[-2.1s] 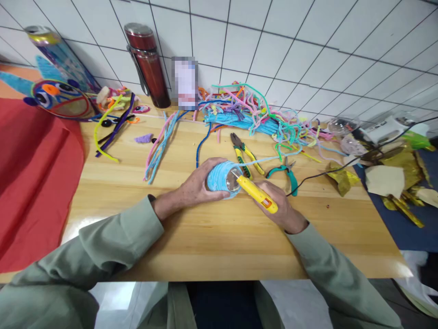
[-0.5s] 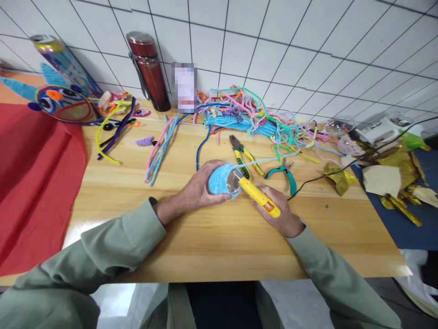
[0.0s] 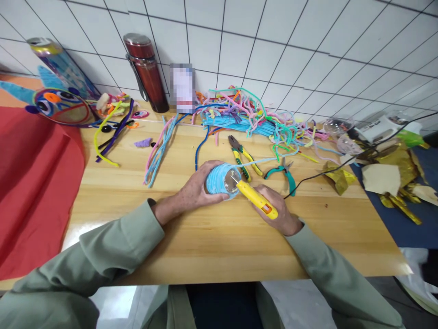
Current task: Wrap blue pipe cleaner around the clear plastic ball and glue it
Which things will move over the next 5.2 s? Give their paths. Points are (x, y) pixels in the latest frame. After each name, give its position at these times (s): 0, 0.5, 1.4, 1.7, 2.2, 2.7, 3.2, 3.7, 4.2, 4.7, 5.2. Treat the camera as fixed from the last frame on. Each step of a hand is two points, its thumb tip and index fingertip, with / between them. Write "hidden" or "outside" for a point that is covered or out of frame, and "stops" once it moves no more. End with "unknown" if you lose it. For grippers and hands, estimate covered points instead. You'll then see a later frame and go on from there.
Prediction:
right hand: (252, 200)/(247, 195) (250, 196)/(248, 196) (250, 197)/(247, 197) (250, 196)/(250, 197) (250, 195)/(255, 200) (251, 196)/(249, 194) (252, 199)/(251, 199) stops

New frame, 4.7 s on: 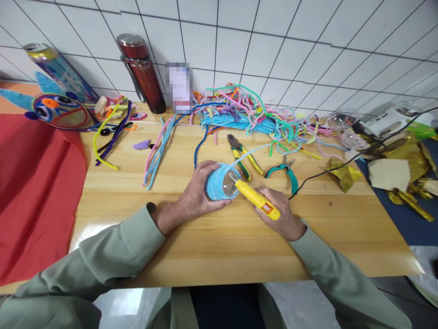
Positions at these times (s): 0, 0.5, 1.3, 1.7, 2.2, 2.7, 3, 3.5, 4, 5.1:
right hand: (256, 202)/(250, 197) (255, 201)/(251, 198) (252, 201)/(249, 199) (252, 200)/(252, 201) (252, 200)/(250, 200) (253, 200)/(252, 202) (251, 201)/(250, 201) (252, 200)/(251, 201) (253, 199)/(252, 200) (262, 200)/(258, 194)

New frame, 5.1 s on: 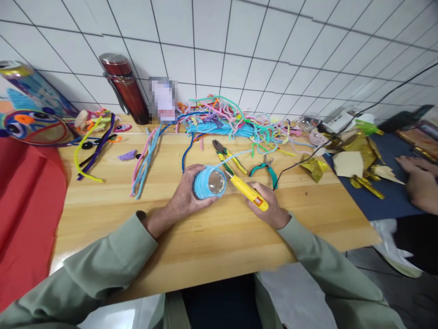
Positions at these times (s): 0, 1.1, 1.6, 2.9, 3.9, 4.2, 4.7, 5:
yellow hot glue gun: (249, 193) (288, 178) stops
left hand: (216, 198)/(206, 168) (219, 200)/(209, 172) (220, 202)/(212, 171) (220, 204)/(215, 174) stops
right hand: (248, 197)/(243, 191) (241, 185)/(233, 181) (226, 181)/(219, 178) (226, 184)/(221, 182) (228, 182)/(224, 182) (227, 184)/(225, 182) (227, 185)/(226, 183) (225, 186)/(226, 188)

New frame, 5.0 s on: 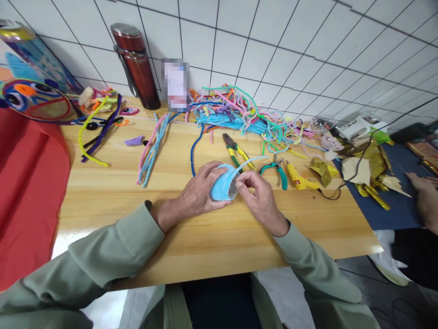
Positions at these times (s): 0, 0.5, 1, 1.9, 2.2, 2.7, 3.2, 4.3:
right hand: (237, 182)/(237, 184) (239, 180)/(237, 178) (243, 179)/(241, 182) (247, 180)/(242, 184) (240, 183)/(236, 185) (243, 182)/(237, 184) (241, 184)/(237, 188) (243, 180)/(241, 183)

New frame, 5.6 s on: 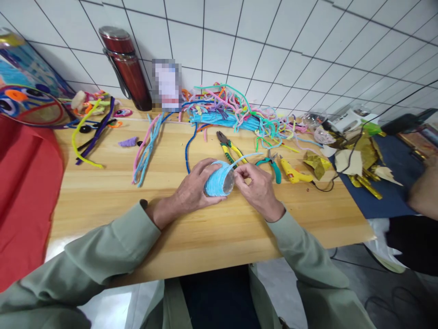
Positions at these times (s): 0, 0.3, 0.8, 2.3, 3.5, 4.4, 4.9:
clear plastic ball wrapped in blue pipe cleaner: (218, 180) (218, 180) (218, 180) (219, 182) (218, 180) (217, 171) (226, 177)
left hand: (224, 196)/(223, 165) (224, 197)/(222, 165) (224, 196)/(223, 165) (224, 200)/(224, 168) (223, 197)/(221, 164) (222, 190)/(212, 155) (221, 186)/(223, 186)
right hand: (238, 174)/(235, 177) (235, 175)/(235, 177) (234, 176)/(233, 176) (236, 174)/(236, 177) (240, 170)/(242, 173) (246, 167)/(243, 169) (233, 192)/(225, 183)

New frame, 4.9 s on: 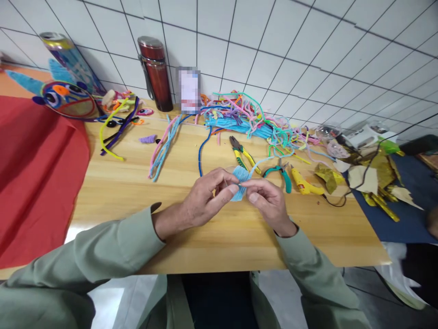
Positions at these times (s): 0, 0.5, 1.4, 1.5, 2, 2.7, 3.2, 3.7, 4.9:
clear plastic ball wrapped in blue pipe cleaner: (239, 183) (239, 183) (239, 183) (239, 183) (239, 183) (239, 183) (239, 183) (239, 183) (225, 173)
left hand: (237, 188)/(237, 188) (242, 184)/(237, 188) (242, 186)/(239, 190) (241, 186)/(238, 190) (241, 190)/(239, 194) (256, 200)/(245, 204) (243, 189)/(240, 204) (227, 179)/(228, 173) (229, 183)/(226, 160)
right hand: (247, 195)/(238, 186) (245, 198)/(236, 188) (263, 191)/(241, 185) (265, 187)/(243, 185) (255, 191)/(244, 187) (249, 191)/(242, 189) (297, 176)/(284, 190) (331, 156)/(324, 154) (235, 182)/(235, 166)

